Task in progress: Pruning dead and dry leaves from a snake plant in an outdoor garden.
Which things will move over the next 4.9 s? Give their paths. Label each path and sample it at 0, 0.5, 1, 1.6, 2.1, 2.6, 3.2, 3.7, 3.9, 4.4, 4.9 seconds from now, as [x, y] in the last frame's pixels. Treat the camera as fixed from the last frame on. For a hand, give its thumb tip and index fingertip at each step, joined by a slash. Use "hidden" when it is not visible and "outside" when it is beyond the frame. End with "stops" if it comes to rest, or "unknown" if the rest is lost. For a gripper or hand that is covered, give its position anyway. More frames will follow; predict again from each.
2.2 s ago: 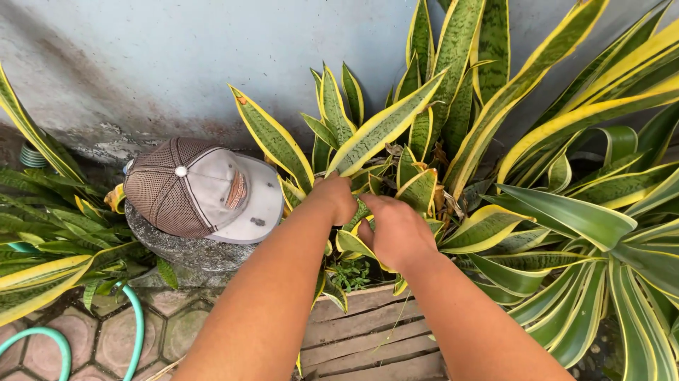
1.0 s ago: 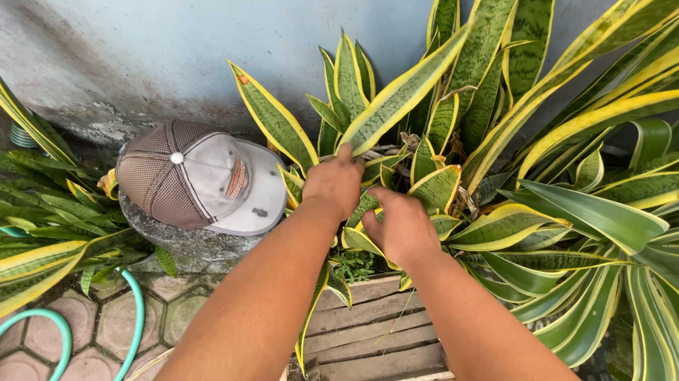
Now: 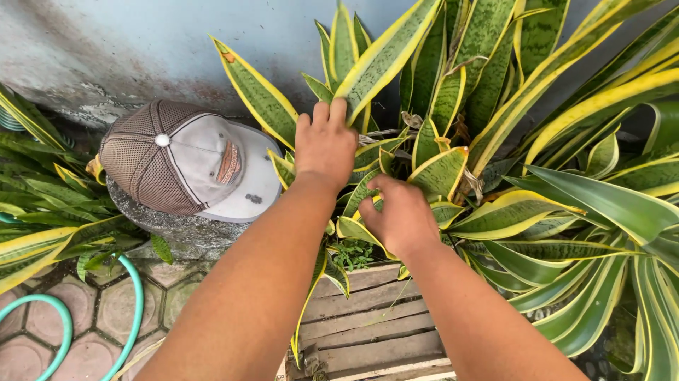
dry brown snake plant leaf: [377, 138] [350, 155] [361, 129] [354, 103] [333, 105] [332, 89] hidden hidden hidden hidden hidden
left hand: [349, 137]/[343, 140] [305, 170]/[295, 174] [310, 188]/[312, 175] [316, 183]/[319, 198] [316, 174]/[318, 195] [317, 174]/[318, 190] unknown
right hand: [370, 204]/[369, 190] [332, 182]/[345, 176] [313, 148]/[314, 159] [317, 174]/[328, 183] [314, 178]/[328, 172] [317, 169]/[330, 161] unknown

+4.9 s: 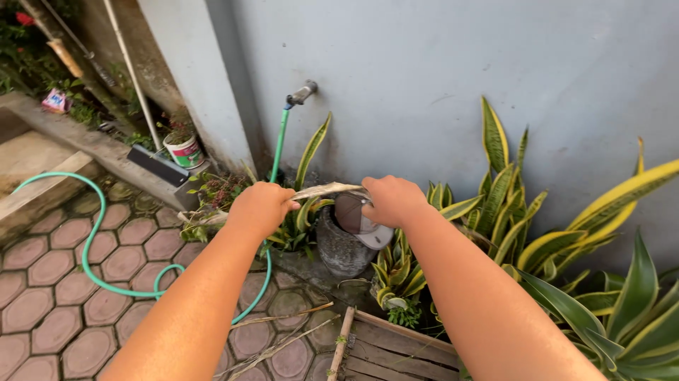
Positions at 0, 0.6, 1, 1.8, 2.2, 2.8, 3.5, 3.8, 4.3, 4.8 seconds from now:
dry brown snake plant leaf: [321, 189] [197, 205] [152, 276] [277, 360] [277, 360] [277, 360] hidden hidden hidden hidden
left hand: [291, 203]/[293, 195] [157, 235]/[161, 228] [108, 321]/[123, 308] [165, 319]/[166, 302] [179, 294]/[157, 279] [295, 257]/[290, 234] [428, 259]/[423, 233] [431, 254]/[427, 232] [423, 243]/[424, 230] [435, 240]/[440, 227]
right hand: [372, 205]/[370, 193] [264, 199]/[266, 193] [212, 259]/[215, 256] [239, 274]/[241, 256] [246, 260]/[256, 238] [349, 242]/[361, 222] [513, 287]/[521, 272] [499, 280]/[504, 266] [465, 250]/[469, 244] [456, 259]/[458, 255]

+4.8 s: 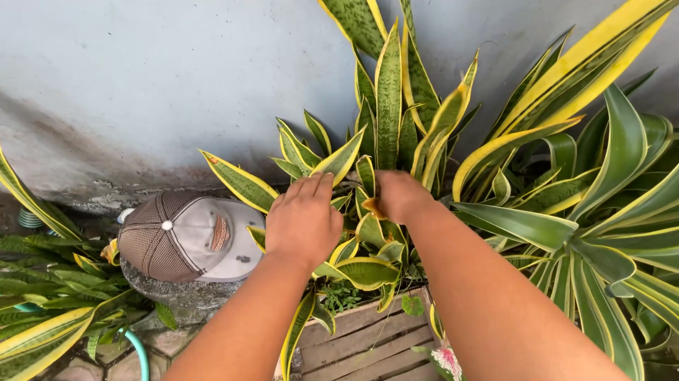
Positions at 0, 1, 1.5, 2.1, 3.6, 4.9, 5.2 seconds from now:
long thin dry leaf: hidden [391, 191] [387, 194] outside [288, 155] outside outside
left hand: [329, 207]/[328, 174] [402, 212]/[370, 193] [412, 195]/[400, 199] unknown
right hand: [375, 205]/[374, 194] [405, 207]/[401, 212] [404, 217]/[406, 211] [509, 87]/[513, 115] [444, 144]/[426, 146] outside outside

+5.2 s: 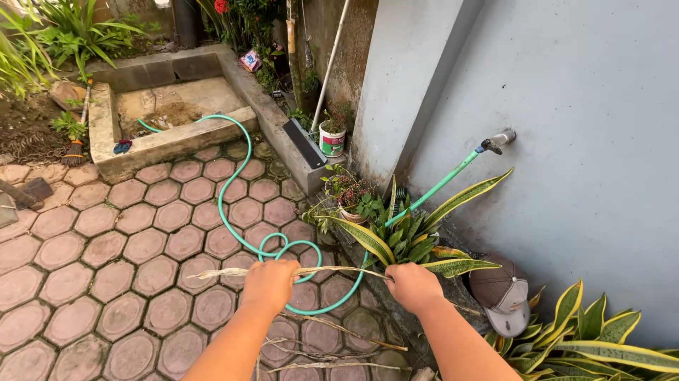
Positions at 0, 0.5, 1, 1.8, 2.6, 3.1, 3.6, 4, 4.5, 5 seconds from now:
long thin dry leaf: [334, 269] [339, 327] [339, 327] hidden hidden hidden hidden hidden hidden hidden
left hand: [292, 278]/[295, 275] [299, 290]/[300, 267] [340, 285]/[342, 259] outside/[576, 370] outside/[585, 369] outside/[577, 377] outside/[569, 374] outside/[571, 365] outside/[581, 371] outside
right hand: [392, 280]/[392, 283] [390, 305]/[389, 287] [417, 312]/[422, 294] outside outside outside outside outside outside outside

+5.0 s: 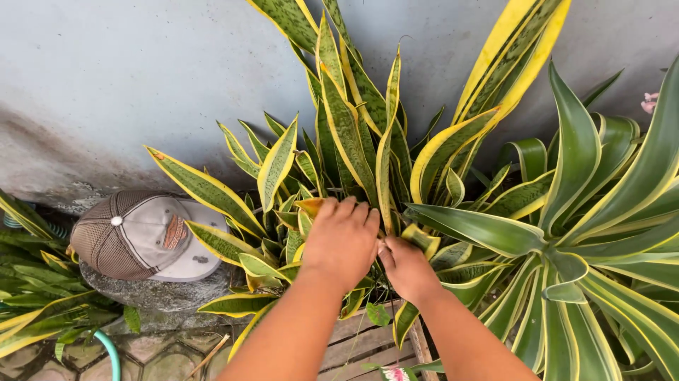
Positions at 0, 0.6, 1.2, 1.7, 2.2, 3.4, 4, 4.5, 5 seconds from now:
pale dry leaf strip: [371, 218] [404, 243] [376, 185] [243, 115] [214, 168] outside outside outside outside
left hand: [374, 237]/[374, 211] [380, 245]/[388, 243] [344, 184]/[338, 189] outside/[46, 89] [143, 207]/[168, 183] outside outside outside outside
right hand: [381, 248]/[382, 249] [407, 255]/[407, 254] [395, 211]/[403, 215] [396, 158]/[409, 182] [321, 163]/[296, 148] [23, 248]/[30, 232] outside outside outside

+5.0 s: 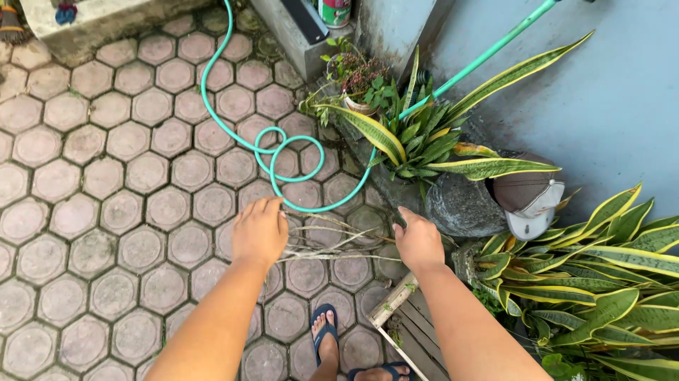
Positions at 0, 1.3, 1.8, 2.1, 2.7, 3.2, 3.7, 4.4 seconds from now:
left hand: [281, 216]/[281, 203] outside/[639, 358] [634, 362]/[635, 339] [619, 342]/[622, 320] [647, 345]/[660, 336] [652, 346]/[665, 339] [666, 377]/[666, 369] [633, 364]/[631, 359]
right hand: [400, 226]/[405, 208] outside outside outside [655, 340]/[668, 325] [630, 341]/[645, 342] [636, 352]/[624, 346] [678, 361]/[670, 348]

